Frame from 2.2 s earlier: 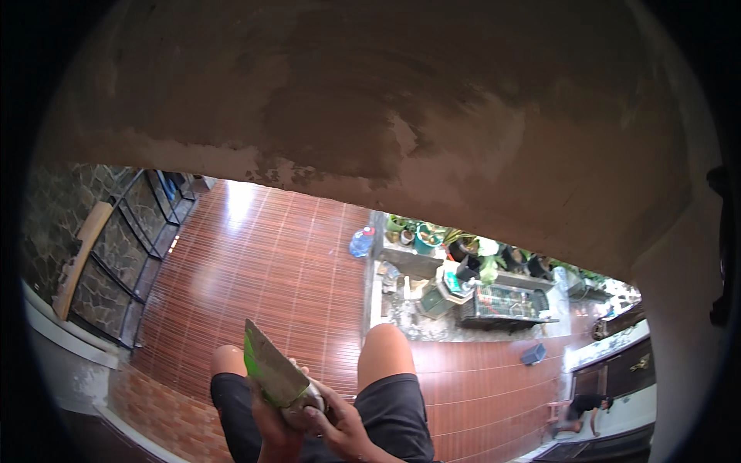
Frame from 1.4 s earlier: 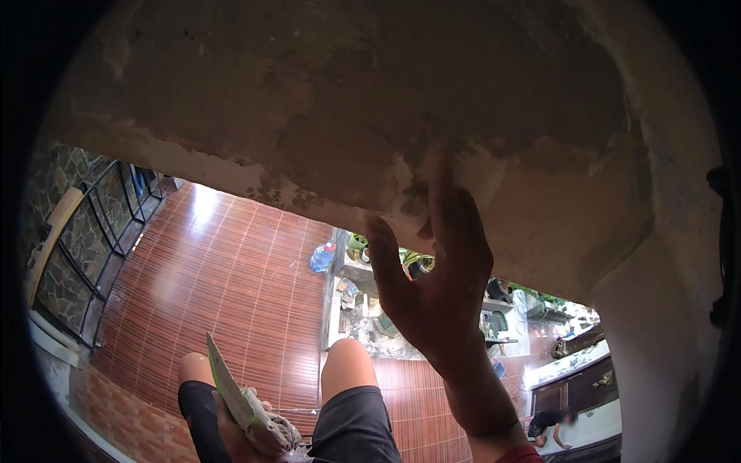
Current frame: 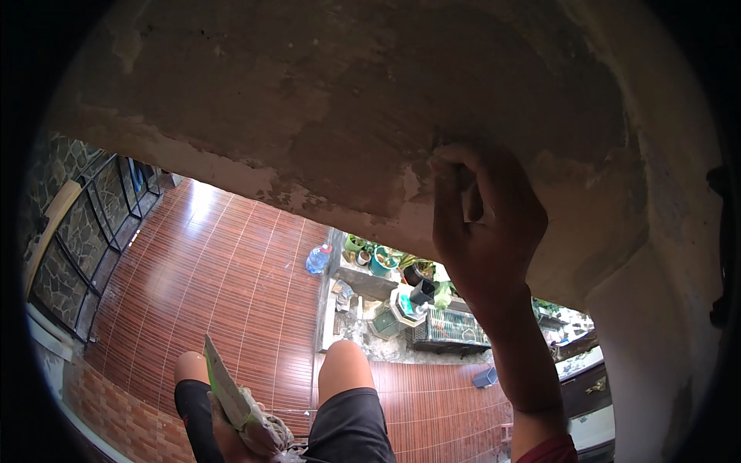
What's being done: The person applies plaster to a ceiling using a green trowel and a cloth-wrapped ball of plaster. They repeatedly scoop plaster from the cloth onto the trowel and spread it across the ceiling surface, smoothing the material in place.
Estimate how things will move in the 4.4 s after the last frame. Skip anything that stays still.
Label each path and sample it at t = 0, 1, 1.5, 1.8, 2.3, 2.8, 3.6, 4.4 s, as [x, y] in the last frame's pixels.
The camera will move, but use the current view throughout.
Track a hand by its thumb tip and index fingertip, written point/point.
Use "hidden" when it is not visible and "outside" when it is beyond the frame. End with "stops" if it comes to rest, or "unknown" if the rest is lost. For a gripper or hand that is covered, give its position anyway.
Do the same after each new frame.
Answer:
green plastic trowel: [227, 387] [228, 387] [226, 388] [234, 389] [251, 386] [241, 388] [442, 86] [469, 170]
cloth-wrapped ball of plaster: [266, 433] [267, 434] [265, 437] [275, 440] [293, 442] [316, 418] [311, 395] [314, 390]
left hand: [209, 393]/[236, 389] [209, 393]/[236, 390] [208, 394]/[237, 390] [207, 393]/[237, 384] [217, 410]/[232, 388] [212, 409]/[222, 382] [450, 154]/[431, 73] [469, 200]/[492, 86]
right hand: [446, 167]/[446, 156] [446, 173]/[446, 152] [416, 273]/[427, 267] [338, 354]/[331, 328] outside/[295, 409] [307, 438]/[313, 410] [306, 405]/[312, 388] [309, 398]/[315, 382]

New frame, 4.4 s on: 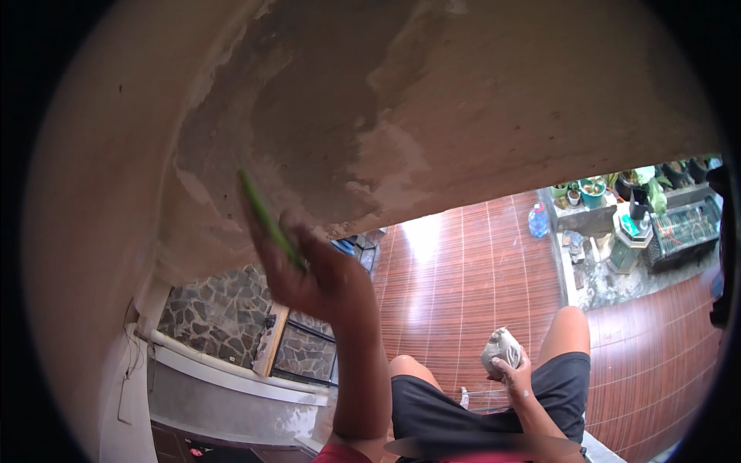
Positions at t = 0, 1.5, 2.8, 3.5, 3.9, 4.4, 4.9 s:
green plastic trowel: [271, 222] [470, 139] [509, 183] [360, 56] [508, 156] [330, 42] [487, 44]
cloth-wrapped ball of plaster: [501, 352] [508, 371] [500, 350] stops
left hand: [309, 209]/[263, 180] [502, 179]/[489, 114] [525, 252]/[563, 203] [405, 124]/[403, 43] [512, 219]/[564, 169] [358, 93]/[335, 17] [529, 107]/[560, 45]

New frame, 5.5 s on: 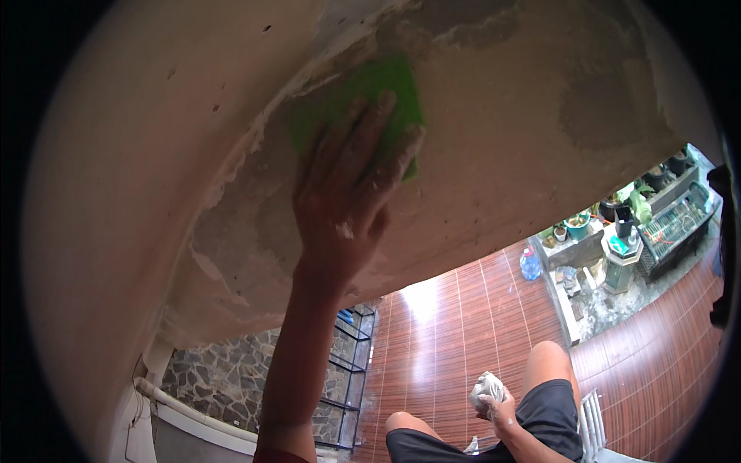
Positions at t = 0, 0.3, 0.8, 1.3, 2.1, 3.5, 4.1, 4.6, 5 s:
green plastic trowel: [361, 122] [357, 102] [395, 186] [395, 161] [392, 181] [426, 438] [434, 439] [440, 436] [443, 440]
cloth-wrapped ball of plaster: [487, 392] [492, 390] [492, 393] [494, 392] [488, 391] [458, 433] [469, 438] [467, 444] [473, 438]
left hand: [373, 176]/[416, 136] [371, 159]/[415, 110] [395, 236]/[441, 203] [408, 221]/[450, 182] [393, 235]/[433, 193] [394, 430]/[412, 420] [405, 432]/[417, 420] [412, 428]/[425, 415] [414, 428]/[434, 414]
right hand: [481, 397]/[490, 384] [486, 396]/[494, 382] [486, 397]/[494, 384] [487, 396]/[494, 384] [480, 399]/[488, 382] [468, 437]/[455, 430] [480, 436]/[452, 414] [472, 450]/[459, 432] [483, 443]/[460, 431]

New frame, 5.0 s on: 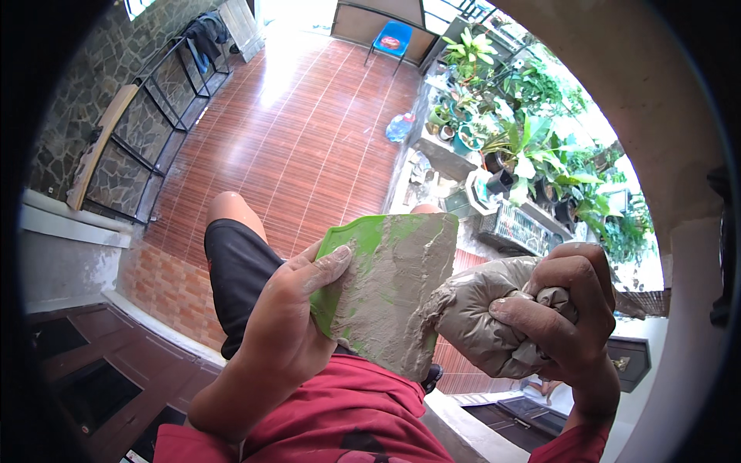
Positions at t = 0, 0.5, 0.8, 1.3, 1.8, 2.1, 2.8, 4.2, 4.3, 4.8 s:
green plastic trowel: [388, 289] [393, 295] [392, 304] [362, 272] [251, 127] outside hidden hidden hidden hidden
cloth-wrapped ball of plaster: [500, 317] [517, 296] [535, 281] [520, 274] [337, 258] [321, 267] [338, 255] [329, 256] stops
left hand: [340, 248]/[370, 231] [352, 254]/[376, 233] [347, 258]/[373, 236] [305, 235]/[350, 219] [182, 131]/[242, 78] unknown
right hand: [492, 327]/[504, 303] [525, 306]/[517, 296] [545, 297]/[533, 291] [498, 287]/[514, 252] [324, 267]/[325, 245] [315, 279]/[315, 261] [331, 263]/[331, 242] [321, 264]/[323, 246] stops

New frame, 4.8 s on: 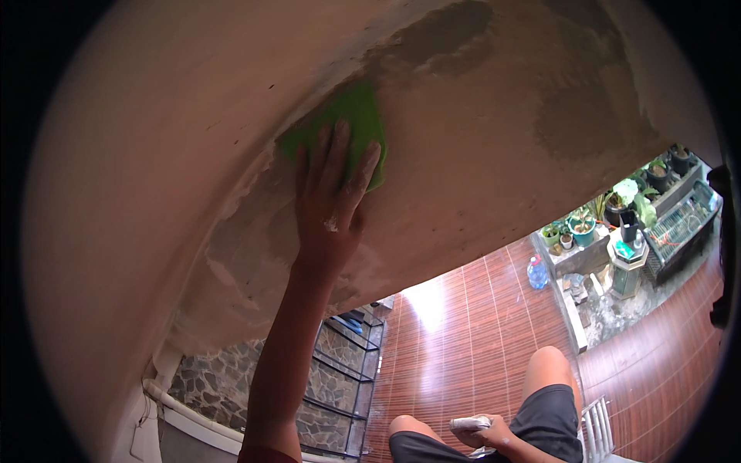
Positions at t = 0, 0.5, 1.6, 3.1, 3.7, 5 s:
green plastic trowel: [338, 137] [358, 211] [408, 154] [279, 214] [309, 186] [279, 198]
left hand: [354, 194]/[379, 145] [369, 252]/[401, 226] [376, 210]/[391, 195] [282, 246]/[300, 222] [302, 218]/[324, 198] [271, 230]/[291, 203]

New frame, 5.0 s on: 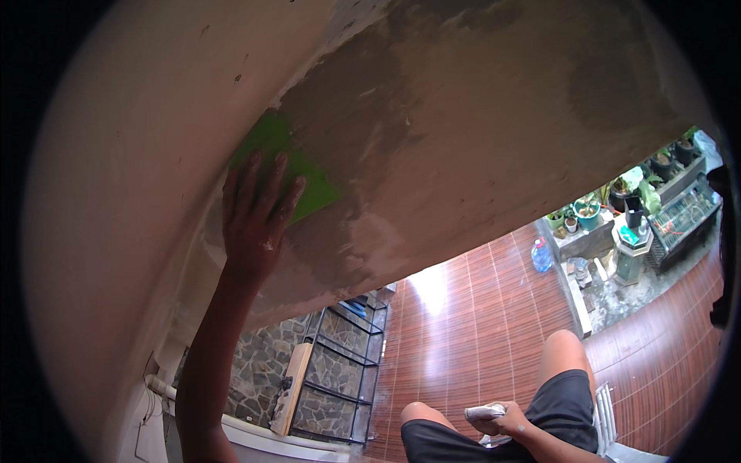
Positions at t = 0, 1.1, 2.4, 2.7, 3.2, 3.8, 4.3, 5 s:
green plastic trowel: [282, 171] [350, 127] [303, 179] [238, 238] [317, 301] [310, 337] [346, 184] [259, 207]
cloth-wrapped ball of plaster: [484, 417] [489, 415] [477, 425] [472, 434] [483, 421] [491, 415] stops
left hand: [274, 208]/[297, 176] [347, 166]/[370, 135] [300, 211]/[313, 178] [238, 262]/[237, 230] [306, 325]/[298, 294] [328, 357]/[303, 342] [341, 216]/[343, 177] [253, 235]/[265, 211]
right hand: [478, 425]/[479, 414] [482, 422]/[485, 411] [479, 432]/[477, 420] [472, 438]/[472, 427] [476, 428]/[479, 419] [488, 422]/[487, 411] stops

